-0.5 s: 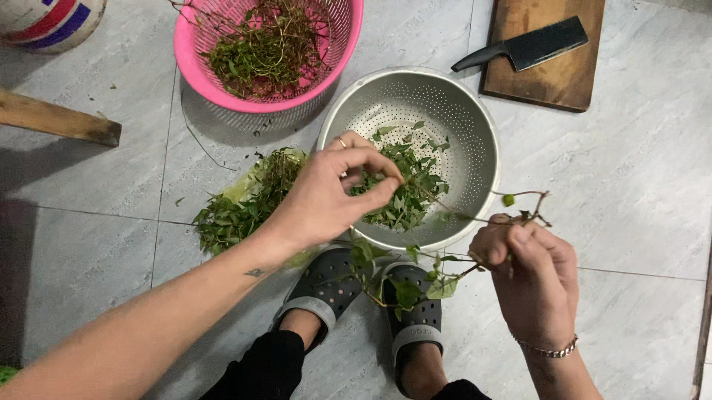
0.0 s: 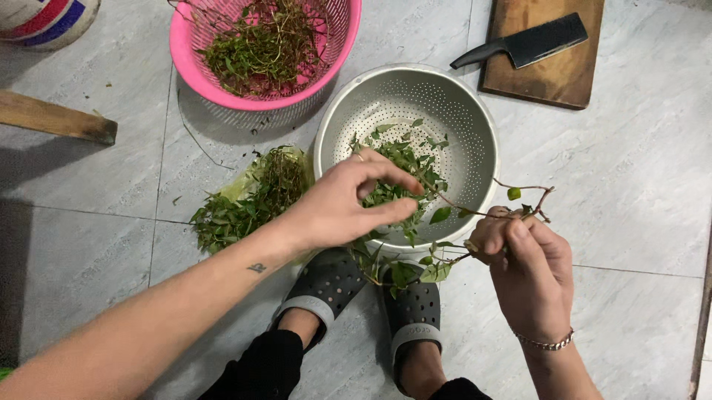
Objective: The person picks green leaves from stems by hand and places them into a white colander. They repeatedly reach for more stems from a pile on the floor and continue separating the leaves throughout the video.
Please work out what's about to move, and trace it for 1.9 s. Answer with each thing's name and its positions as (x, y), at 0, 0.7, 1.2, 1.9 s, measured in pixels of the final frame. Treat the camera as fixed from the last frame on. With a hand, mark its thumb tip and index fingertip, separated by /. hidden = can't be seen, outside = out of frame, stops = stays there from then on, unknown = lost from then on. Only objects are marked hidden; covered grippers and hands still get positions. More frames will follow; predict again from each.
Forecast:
leafy vine stem: (476, 216) (470, 214) (467, 214) (457, 214)
left hand: (414, 209)/(418, 192) (425, 205)/(426, 198) (429, 231)/(435, 216) (435, 258)/(431, 248)
right hand: (514, 228)/(503, 256) (505, 232)/(489, 257) (501, 229)/(489, 252) (485, 222)/(477, 253)

